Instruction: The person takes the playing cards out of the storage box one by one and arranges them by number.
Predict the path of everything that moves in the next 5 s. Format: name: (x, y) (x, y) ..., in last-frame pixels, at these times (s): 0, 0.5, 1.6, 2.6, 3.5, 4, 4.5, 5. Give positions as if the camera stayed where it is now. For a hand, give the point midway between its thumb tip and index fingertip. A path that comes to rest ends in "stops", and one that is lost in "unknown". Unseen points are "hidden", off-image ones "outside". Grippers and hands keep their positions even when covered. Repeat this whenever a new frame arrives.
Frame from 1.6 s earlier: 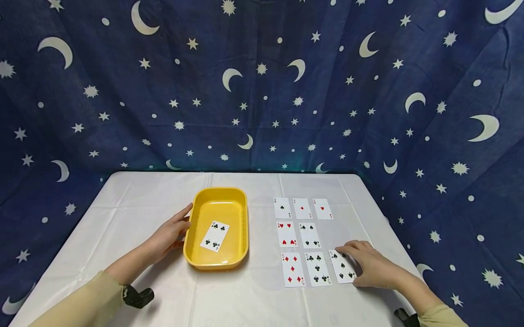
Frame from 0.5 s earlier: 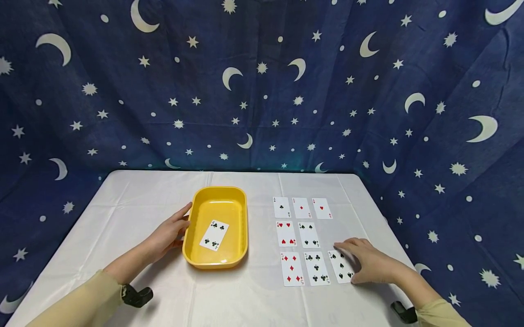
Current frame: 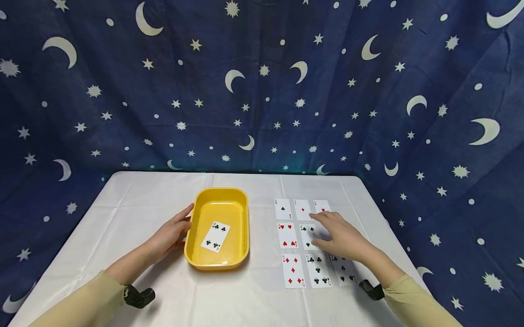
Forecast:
right hand: (313, 230) (247, 223) (220, 240) (220, 241) (219, 247) (217, 247) stops

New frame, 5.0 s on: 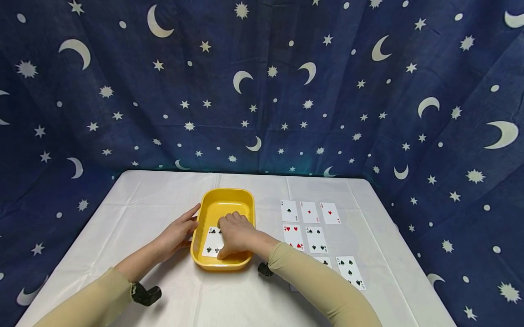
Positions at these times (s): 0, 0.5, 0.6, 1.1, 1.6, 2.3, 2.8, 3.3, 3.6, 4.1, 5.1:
four of clubs playing card: (215, 242) (215, 242) (215, 242) (216, 238) (223, 230) (250, 219) (276, 216) (298, 217) (312, 217) (335, 219) (340, 237)
right hand: (220, 245) (220, 247) (219, 246) (218, 241) (226, 232) (253, 221) (279, 218) (301, 219) (317, 219) (340, 220) (345, 240)

